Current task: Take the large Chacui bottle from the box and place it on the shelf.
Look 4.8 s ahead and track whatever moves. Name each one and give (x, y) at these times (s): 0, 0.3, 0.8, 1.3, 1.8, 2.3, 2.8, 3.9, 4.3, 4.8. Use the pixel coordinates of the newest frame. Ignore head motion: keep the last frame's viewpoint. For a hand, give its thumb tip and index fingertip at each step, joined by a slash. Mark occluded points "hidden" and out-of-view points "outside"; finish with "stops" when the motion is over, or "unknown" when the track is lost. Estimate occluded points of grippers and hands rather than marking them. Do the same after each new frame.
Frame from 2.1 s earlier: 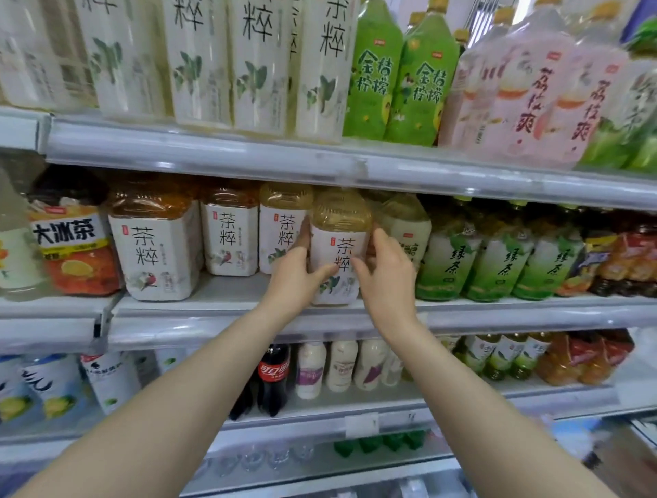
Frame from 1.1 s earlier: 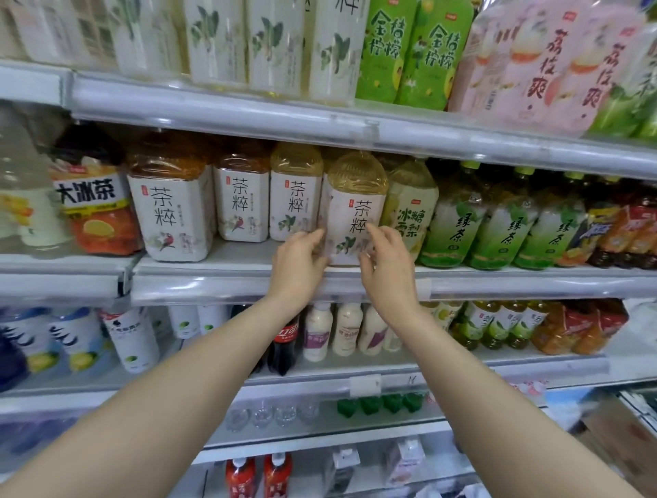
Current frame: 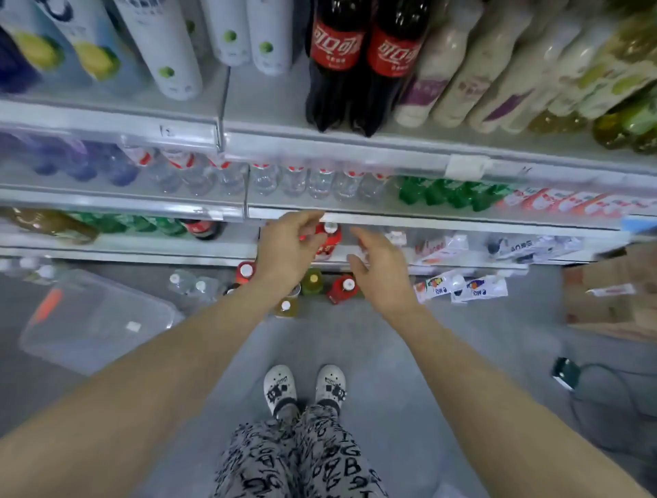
large pale yellow Chacui tea bottle: (286, 306) (286, 306) (286, 306) (286, 306) (283, 309) (286, 319) (309, 345) (403, 328) (461, 298) (549, 204)
left hand: (324, 235)/(323, 213) (295, 287)/(294, 271) (290, 334)/(277, 314) (283, 331)/(268, 312) (280, 328)/(270, 310) (282, 337)/(278, 322) (306, 356)/(300, 353) (391, 320)/(380, 283) (434, 281)/(429, 241) (516, 191)/(525, 108)
right hand: (353, 259)/(352, 231) (338, 298)/(331, 277) (306, 329)/(307, 311) (296, 328)/(300, 304) (286, 325)/(293, 303) (287, 331)/(292, 316) (318, 348)/(318, 349) (403, 312)/(400, 300) (463, 273)/(451, 256) (539, 178)/(522, 158)

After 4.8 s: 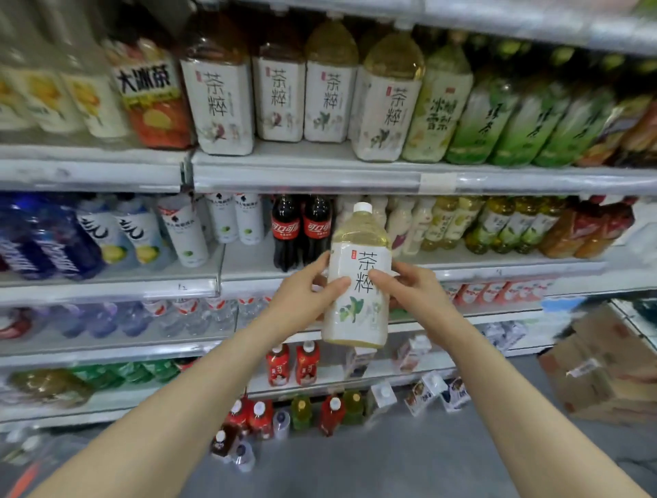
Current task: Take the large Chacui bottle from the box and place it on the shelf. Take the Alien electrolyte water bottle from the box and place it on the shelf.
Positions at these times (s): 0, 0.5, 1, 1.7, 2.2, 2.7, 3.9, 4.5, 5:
large pale yellow Chacui tea bottle: (357, 280) (349, 207) (343, 128) (325, 106) (333, 105) stops
left hand: (352, 278)/(346, 247) (340, 198)/(337, 168) (339, 110)/(326, 88) (322, 109)/(306, 79) (327, 113)/(311, 72) (319, 137)/(305, 110) (254, 376)/(254, 361) (269, 430)/(266, 416) (243, 469)/(236, 455)
right hand: (369, 272)/(368, 265) (360, 190)/(356, 186) (356, 96)/(355, 95) (338, 99)/(344, 89) (343, 122)/(360, 87) (346, 144)/(354, 103) (298, 369)/(292, 350) (294, 427)/(288, 411) (271, 455)/(268, 438)

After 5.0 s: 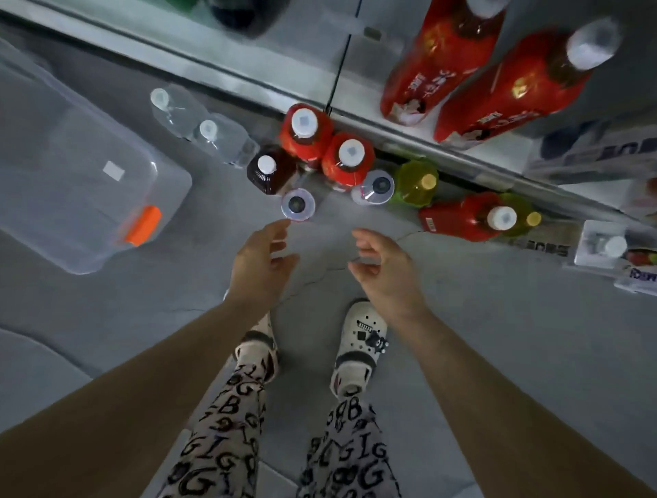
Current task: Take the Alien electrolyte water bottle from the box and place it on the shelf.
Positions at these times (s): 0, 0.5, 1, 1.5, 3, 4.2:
white Alien electrolyte water bottle with black cap: (298, 205) (300, 206) (301, 213) (312, 277) hidden hidden
left hand: (293, 258)/(286, 226) (290, 228)/(285, 197) (296, 228)/(291, 201) (307, 292)/(310, 261) unknown
right hand: (350, 264)/(353, 231) (307, 230)/(319, 190) (289, 227)/(300, 200) (295, 254)/(303, 253) unknown

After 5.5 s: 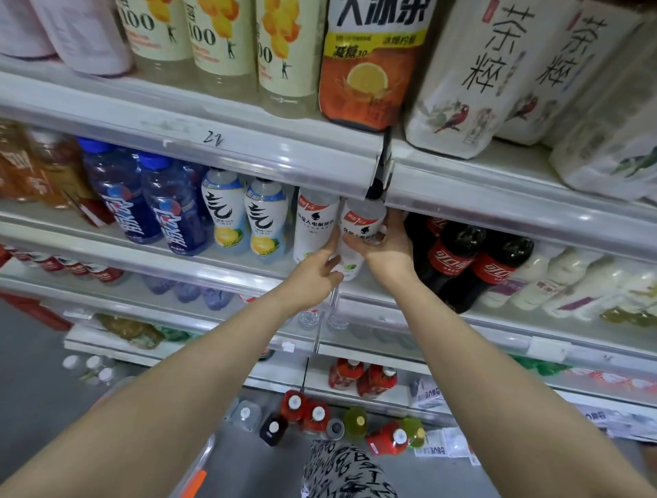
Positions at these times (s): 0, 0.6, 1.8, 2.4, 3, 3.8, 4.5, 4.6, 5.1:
white Alien electrolyte water bottle with black cap: (335, 428) (335, 428) (335, 428) (335, 428) (333, 429) (325, 456) outside outside (323, 490)
left hand: (338, 277)/(339, 230) (326, 284)/(328, 247) (306, 475)/(322, 443) (316, 465)/(320, 443) (320, 453)/(322, 431) (313, 473)/(318, 444) outside/(313, 473) outside/(315, 471) outside/(317, 442)
right hand: (343, 235)/(370, 213) (343, 244)/(373, 221) (348, 489)/(353, 457) (339, 476)/(342, 458) (329, 442)/(340, 421) (317, 456)/(328, 445) (322, 472)/(320, 473) (327, 473)/(323, 473) (326, 456)/(326, 446)

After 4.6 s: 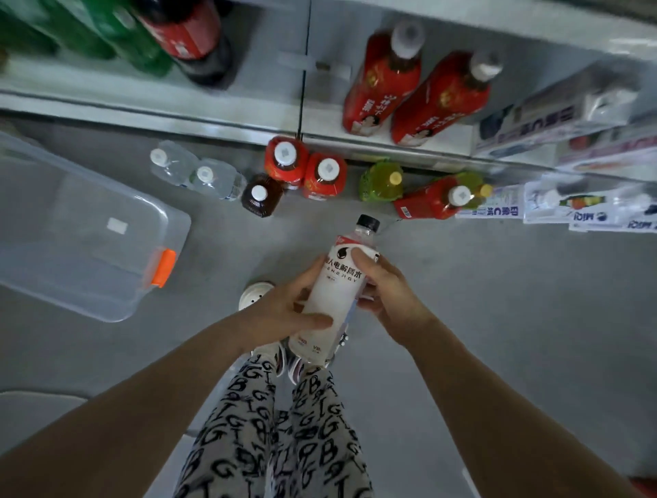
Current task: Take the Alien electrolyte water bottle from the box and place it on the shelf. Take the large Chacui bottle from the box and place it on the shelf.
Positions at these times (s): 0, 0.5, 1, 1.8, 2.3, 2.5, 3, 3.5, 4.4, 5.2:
left hand: (330, 321)/(330, 251) (372, 476)/(337, 222) unknown
right hand: (352, 256)/(343, 252) (388, 282)/(369, 230) unknown

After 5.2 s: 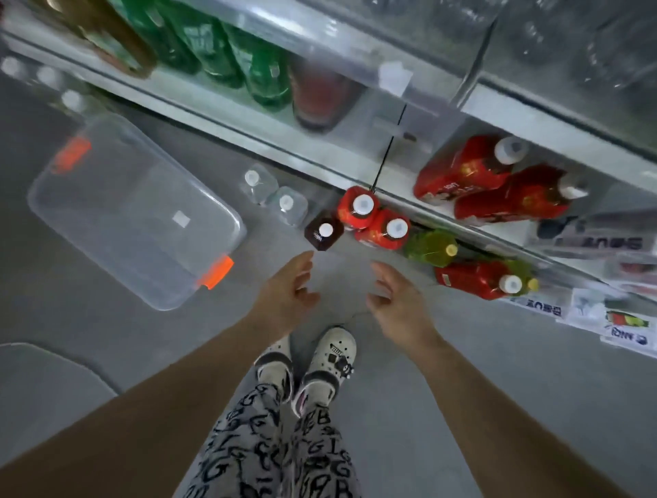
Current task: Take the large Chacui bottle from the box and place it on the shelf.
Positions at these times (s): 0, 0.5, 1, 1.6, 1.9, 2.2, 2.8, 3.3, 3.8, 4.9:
large dark amber Chacui tea bottle: (323, 232) (323, 232) (325, 244) (326, 244) (318, 269) (312, 300) (345, 384) hidden hidden hidden
left hand: (307, 298)/(310, 261) (315, 272)/(298, 239) (319, 267)/(312, 230) (318, 258)/(315, 229) (318, 280)/(317, 260) (315, 293)/(316, 292) (345, 356)/(344, 340) unknown
right hand: (369, 296)/(372, 262) (334, 255)/(343, 220) (334, 269)/(346, 242) (323, 263)/(336, 233) (318, 279)/(325, 263) (319, 295)/(324, 291) (365, 350)/(372, 324) unknown

